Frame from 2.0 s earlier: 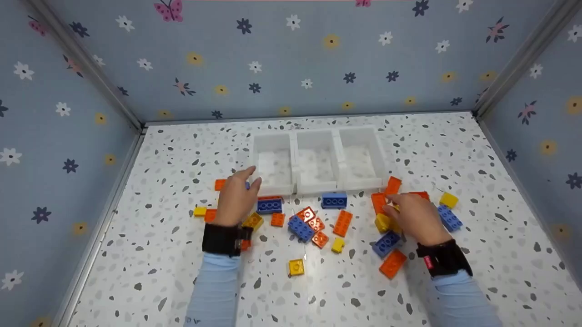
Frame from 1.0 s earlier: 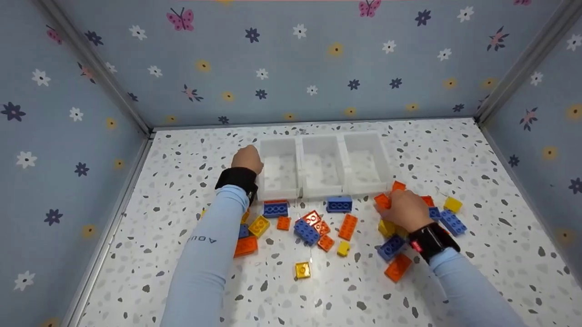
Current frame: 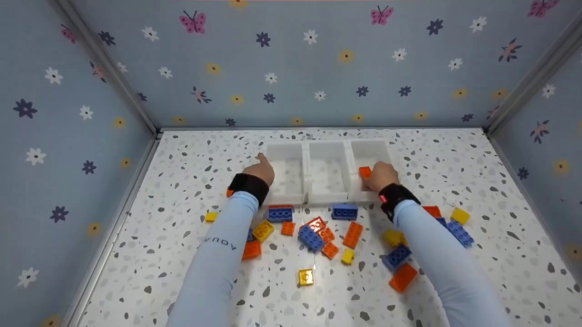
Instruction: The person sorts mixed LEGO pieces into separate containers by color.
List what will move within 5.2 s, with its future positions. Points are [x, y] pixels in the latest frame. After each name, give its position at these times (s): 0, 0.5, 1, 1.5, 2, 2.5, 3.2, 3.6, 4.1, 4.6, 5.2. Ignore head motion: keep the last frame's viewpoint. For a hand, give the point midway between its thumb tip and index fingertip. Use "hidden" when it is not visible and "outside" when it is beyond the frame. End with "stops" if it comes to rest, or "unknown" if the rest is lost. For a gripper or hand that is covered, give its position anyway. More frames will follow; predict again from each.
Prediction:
small red-orange brick: [432, 212] [432, 212] [432, 212] [426, 211] [427, 181] [376, 160] [359, 157] [361, 161] stops
right hand: [361, 174] [375, 161] [416, 184] [413, 207] [414, 178] [368, 155] [351, 151] [362, 143] [394, 156] [395, 192] [392, 200]

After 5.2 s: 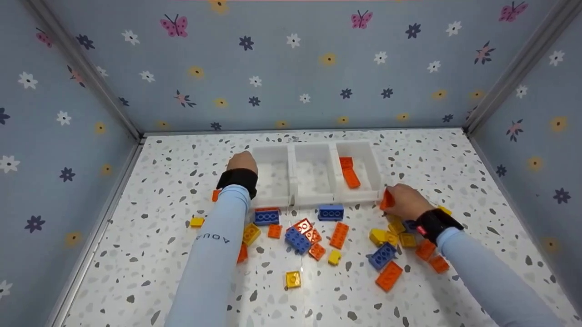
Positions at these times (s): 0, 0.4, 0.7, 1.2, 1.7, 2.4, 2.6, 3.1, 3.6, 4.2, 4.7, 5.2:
orange rectangular brick: [387, 200] [399, 158] [365, 162] [349, 176] [347, 182] stops
chunky yellow brick: hidden hidden hidden hidden hidden hidden hidden hidden hidden [235, 221] [267, 173] [270, 173]
left hand: [244, 160] [243, 160] [242, 159] [242, 159] [243, 160] [244, 167] [245, 168] [245, 168] [232, 210] [236, 217] [265, 167] [272, 159]
right hand: [377, 200] [389, 158] [359, 159] [339, 177] [362, 149] [373, 160] [374, 160] [372, 162] [376, 157] stops

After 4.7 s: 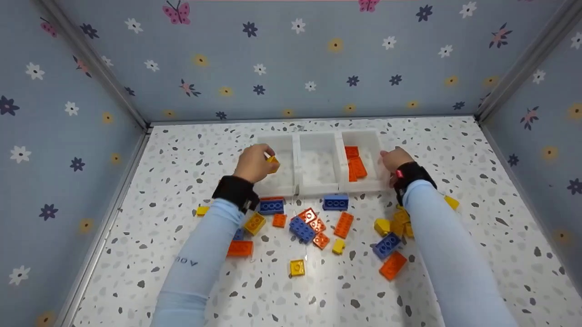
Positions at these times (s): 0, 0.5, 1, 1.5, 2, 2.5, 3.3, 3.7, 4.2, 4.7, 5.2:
yellow rectangular brick: [254, 223] [254, 223] [254, 223] [254, 223] [258, 221] [267, 184] [290, 177] [285, 180] stops
left hand: [270, 157] [277, 149] [279, 151] [260, 202] [254, 216] [265, 179] [284, 170] [281, 165] [232, 181] [225, 195] [231, 203]

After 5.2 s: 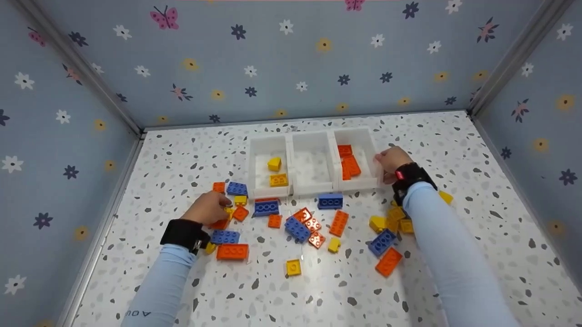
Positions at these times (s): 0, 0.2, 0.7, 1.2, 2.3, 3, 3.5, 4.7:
small yellow square brick: [228, 212] [228, 213] [227, 203] [260, 167] [263, 179] stops
left hand: [225, 206] [226, 210] [224, 202] [255, 165] [262, 163] [198, 199] [200, 207] [268, 134]

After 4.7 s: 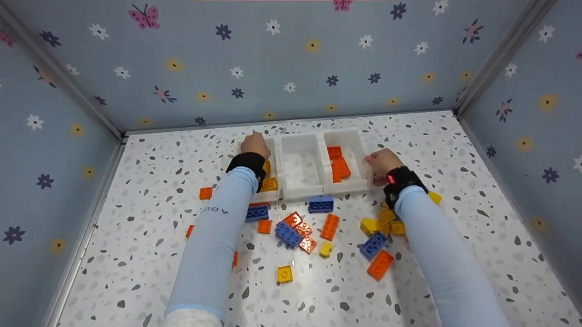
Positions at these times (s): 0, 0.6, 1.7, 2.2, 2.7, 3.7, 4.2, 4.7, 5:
small yellow brick: [195, 257] [195, 257] [195, 257] [192, 252] [237, 176] [246, 171] stops
left hand: [256, 137] [261, 144] [193, 249] [189, 246] [235, 172] [253, 144] [245, 147] [229, 164] [233, 173]

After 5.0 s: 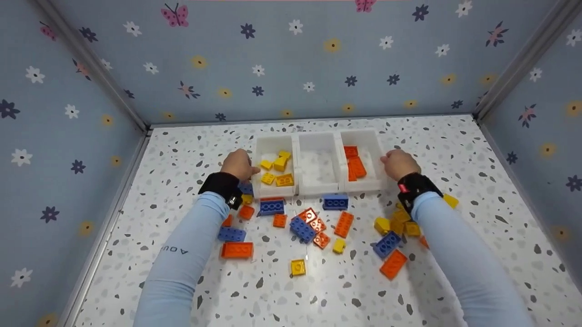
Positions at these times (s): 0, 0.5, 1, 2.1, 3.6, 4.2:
blue rectangular brick: [335, 202] [335, 202] [331, 205] [316, 176] stops
blue rectangular brick: hidden [424, 211] [424, 211] [424, 211] [416, 214] [383, 159]
right hand: [377, 152] [340, 181] [324, 201] [311, 162] [404, 210] [372, 157]

